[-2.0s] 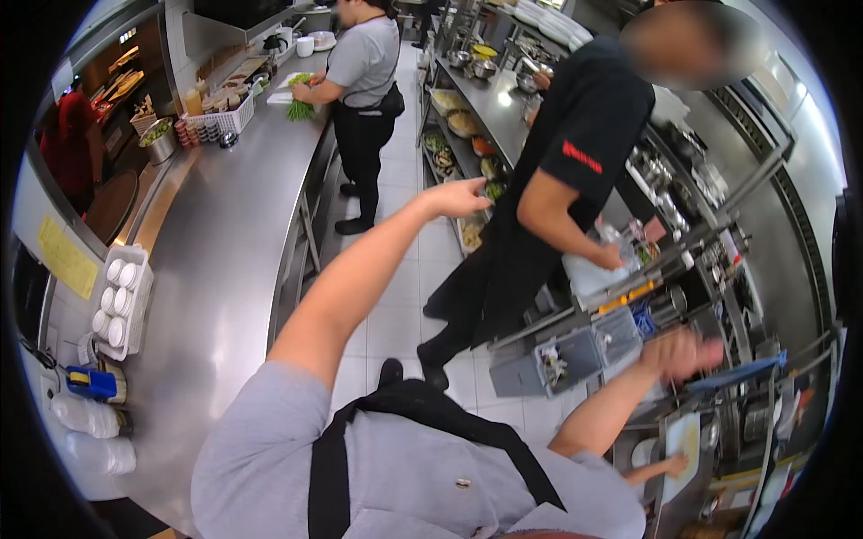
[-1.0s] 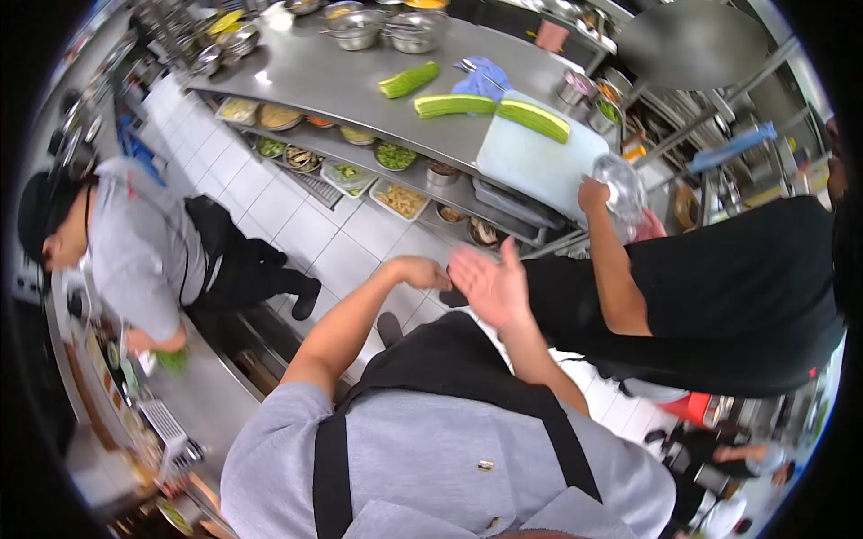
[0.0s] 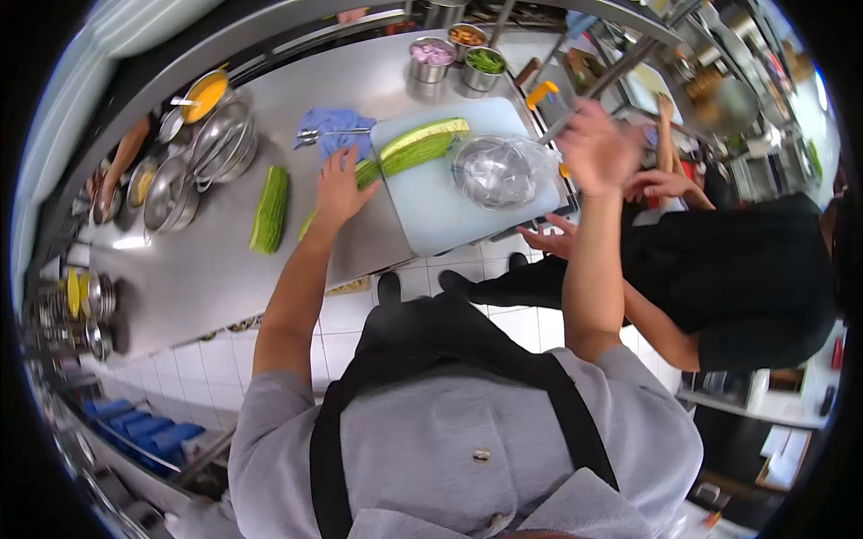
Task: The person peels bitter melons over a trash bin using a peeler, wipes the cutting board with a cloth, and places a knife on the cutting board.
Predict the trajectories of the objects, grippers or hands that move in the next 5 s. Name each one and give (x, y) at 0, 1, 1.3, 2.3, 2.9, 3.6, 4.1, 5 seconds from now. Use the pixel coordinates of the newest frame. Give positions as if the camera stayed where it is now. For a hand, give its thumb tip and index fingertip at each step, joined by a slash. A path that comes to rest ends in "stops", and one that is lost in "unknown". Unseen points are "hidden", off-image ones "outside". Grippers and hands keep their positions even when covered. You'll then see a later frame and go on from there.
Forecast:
bitter melon half: (418, 154) (429, 185) (446, 198) (476, 264) (627, 184) (615, 152) (610, 139) (589, 129)
metal spoon: (330, 133) (330, 133) (320, 133) (429, 159) (649, 180) (628, 149) (616, 137) (618, 128)
metal bowl in clear plastic bag: (496, 171) (395, 93) stops
left hand: (373, 181)/(355, 145) (422, 192)/(420, 172) (448, 228)/(447, 206) (482, 243)/(497, 256) (637, 168)/(639, 183) (623, 133)/(621, 142) (623, 114)/(616, 120) (594, 96)/(589, 108)
right hand: (636, 118)/(589, 105) (405, 86)/(412, 94) (335, 129)/(336, 127) (461, 186)/(451, 157) (661, 186)/(661, 183) (645, 152)/(642, 152) (632, 146)/(633, 139) (639, 129)/(636, 130)

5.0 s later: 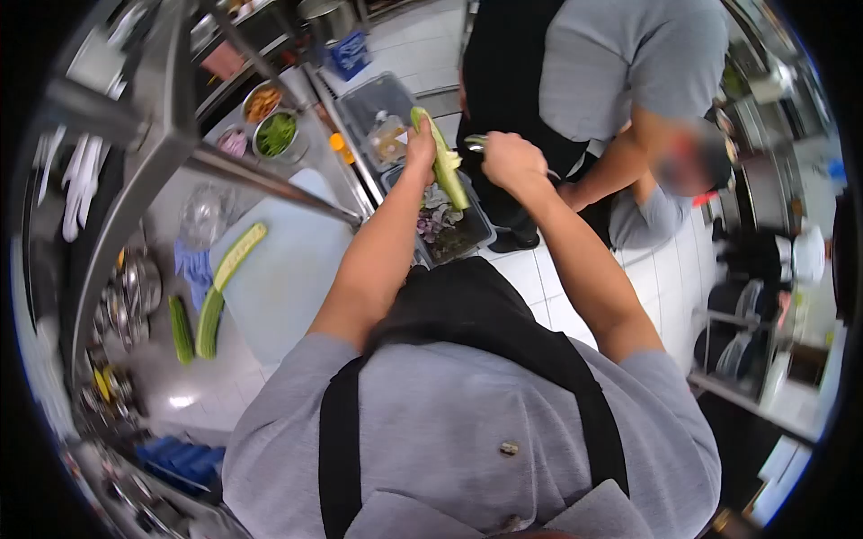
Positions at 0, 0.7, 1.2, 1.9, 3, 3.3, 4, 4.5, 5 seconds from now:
bitter melon half: (441, 159) (452, 304) (272, 407) (196, 391) (452, 224) (460, 188) (424, 133) (414, 126) (414, 132)
metal spoon: (485, 146) (272, 285) (267, 272) stops
metal tongs: (138, 292) (138, 292) (134, 295) (176, 320) (466, 254) (464, 196) (450, 187) (424, 131) (433, 167)
left hand: (425, 115)/(436, 127) (450, 260)/(460, 253) (251, 396)/(266, 379) (184, 394)/(193, 379) (449, 198)/(461, 213) (455, 165)/(463, 168) (417, 112)/(430, 123) (402, 104)/(409, 113) (391, 116)/(415, 117)
right hand: (495, 155)/(498, 152) (272, 290)/(270, 290) (121, 297)/(119, 296) (168, 349)/(162, 331) (509, 300)/(501, 295) (489, 235)/(486, 227) (480, 203)/(477, 198) (460, 143)/(459, 138) (466, 163)/(464, 158)

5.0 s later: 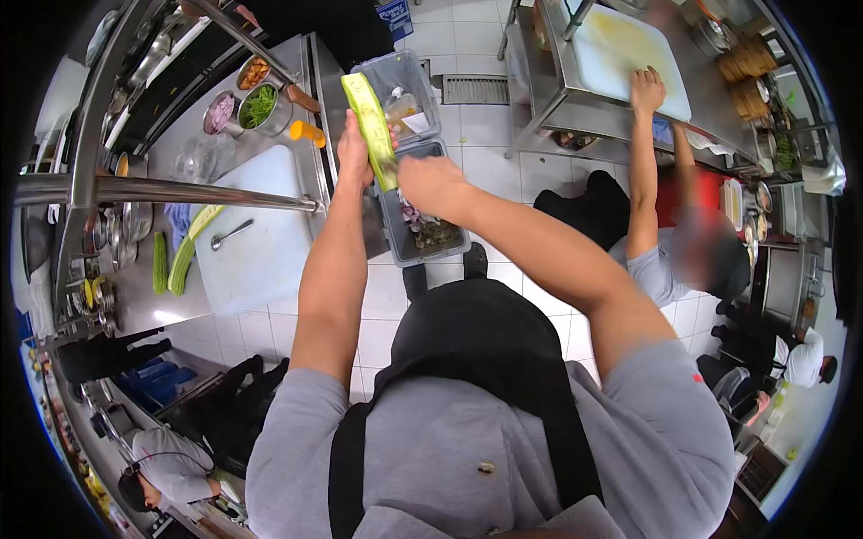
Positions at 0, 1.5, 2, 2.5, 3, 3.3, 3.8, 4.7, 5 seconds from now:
bitter melon half: (371, 131) (381, 132) (372, 135) (349, 135) (338, 231) (324, 152) (354, 136) (382, 107) (382, 102)
metal tongs: (395, 167) (403, 147) (395, 188) (377, 199) (373, 203) (345, 189) (359, 164) (385, 155) (387, 136)
left hand: (346, 111)/(378, 113) (357, 109)/(390, 111) (349, 111)/(387, 111) (324, 113)/(356, 116) (340, 205)/(369, 228) (319, 168)/(351, 158) (334, 120)/(362, 125) (375, 89)/(389, 102) (369, 83)/(385, 93)
right hand: (411, 176)/(414, 169) (423, 179)/(428, 169) (416, 207)/(421, 196) (392, 218)/(395, 207) (390, 239)/(375, 195) (341, 229)/(365, 186) (377, 194)/(380, 173) (397, 183)/(398, 172) (397, 169)/(402, 162)

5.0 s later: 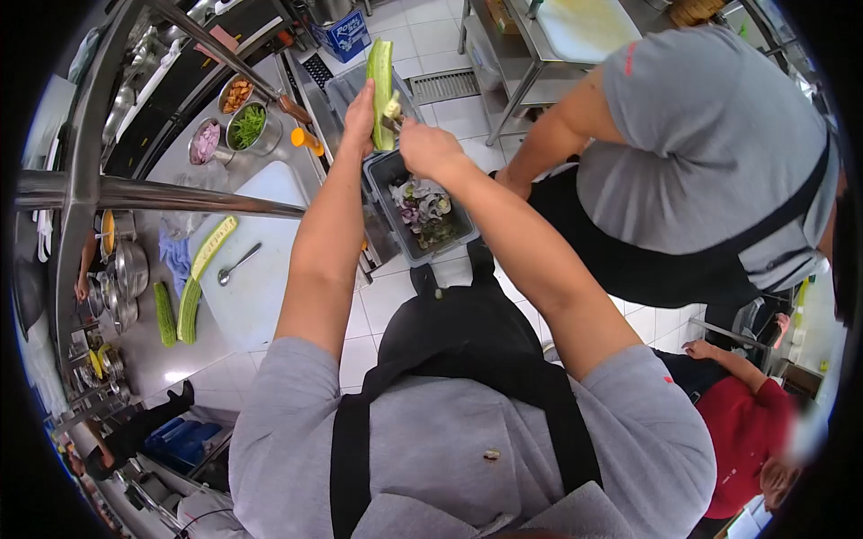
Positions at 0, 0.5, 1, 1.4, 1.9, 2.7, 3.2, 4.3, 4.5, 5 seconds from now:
bitter melon half: (382, 96) (377, 95) (375, 90) (371, 87) (372, 101) (358, 87) (347, 87) (353, 108) (375, 108) (254, 300)
metal tongs: (395, 125) (404, 152) (392, 108) (404, 125) (396, 126) (405, 152) (413, 126) (384, 167) (439, 213) (496, 236)
left hand: (367, 77)/(382, 87) (376, 79)/(388, 88) (370, 79)/(366, 80) (363, 76)/(377, 80) (348, 91)/(386, 84) (332, 75)/(361, 77) (311, 76)/(359, 68) (317, 102)/(351, 98) (374, 130)/(369, 117) (246, 306)/(238, 293)
right hand: (411, 155)/(413, 149) (414, 153)/(419, 152) (404, 121)/(412, 114) (407, 148)/(413, 139) (416, 144)/(422, 134) (412, 160)/(418, 147) (428, 150)/(437, 140) (397, 199)/(403, 186) (461, 237)/(458, 219) (505, 249)/(507, 239)

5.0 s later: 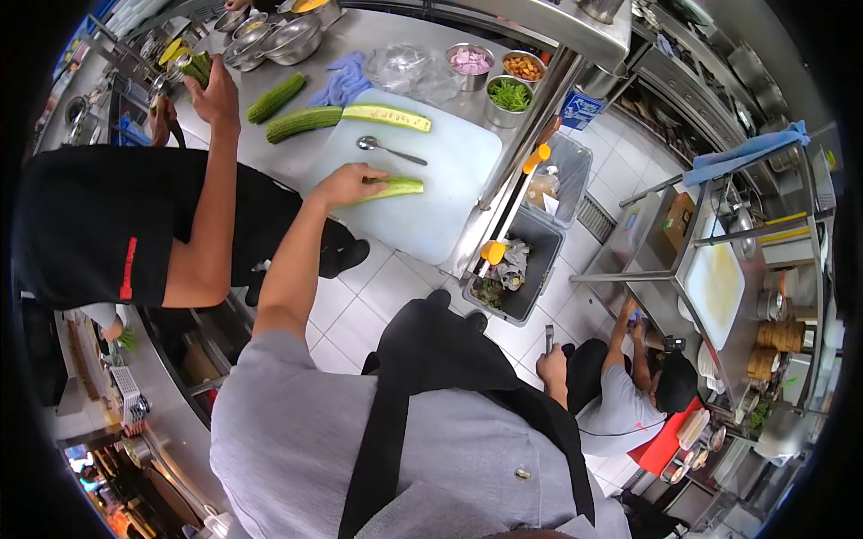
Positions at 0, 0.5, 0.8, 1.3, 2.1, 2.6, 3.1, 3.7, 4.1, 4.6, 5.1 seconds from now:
bitter melon half: (387, 116) (397, 104) (432, 228) (588, 269) (594, 242) (572, 223) (576, 213) (580, 215) (577, 205) (578, 196) (580, 223)
metal tongs: (549, 342) (551, 318) (569, 301) (613, 248) (604, 262) (570, 269) (578, 284) (597, 231) (600, 212) (593, 217) (584, 257)
left hand: (382, 186)/(383, 171) (384, 116)/(383, 99) (450, 241)/(453, 226) (593, 253)/(597, 264) (591, 235)/(595, 247) (568, 219)/(564, 234) (571, 206)/(581, 210) (580, 208)/(585, 219) (572, 198)/(581, 205) (568, 191)/(586, 194) (577, 201)/(593, 212)
right hand: (545, 355)/(552, 351) (544, 333)/(554, 328) (561, 315)/(572, 305) (606, 280)/(618, 268) (607, 291)/(602, 291) (572, 296)/(571, 299) (589, 304)/(587, 297) (595, 254)/(603, 249) (597, 243)/(602, 240) (594, 245)/(599, 238) (592, 284)/(598, 276)

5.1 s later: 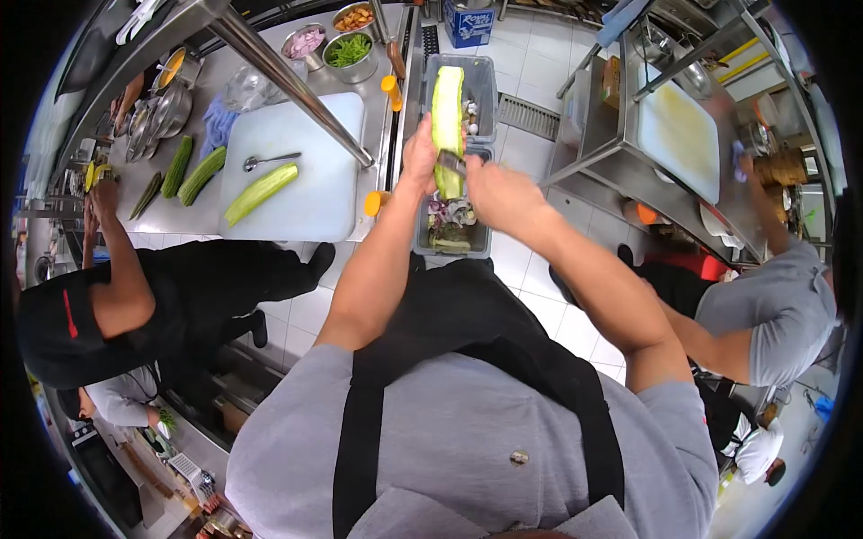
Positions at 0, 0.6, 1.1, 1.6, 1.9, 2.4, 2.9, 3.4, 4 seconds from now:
bitter melon half: (448, 131) (442, 139) (461, 154) (440, 122) (451, 105) (450, 82) (456, 116) (461, 86) (456, 93)
metal tongs: (454, 164) (483, 179) (500, 195) (445, 98) (465, 127) (485, 166) (470, 131) (464, 136) (472, 113)
left hand: (426, 111)/(456, 113) (439, 112)/(451, 127) (436, 155)/(465, 151) (415, 98)/(454, 99) (430, 78)/(468, 90) (432, 57)/(468, 69) (450, 101)/(467, 108) (451, 84)/(465, 94) (443, 84)/(463, 97)
right hand: (479, 188)/(485, 176) (504, 199)/(500, 176) (469, 192)/(476, 168) (473, 127)/(475, 116) (486, 164)/(487, 153) (503, 197)/(506, 182) (481, 162)/(487, 143) (482, 165)/(480, 154) (489, 153)/(491, 142)

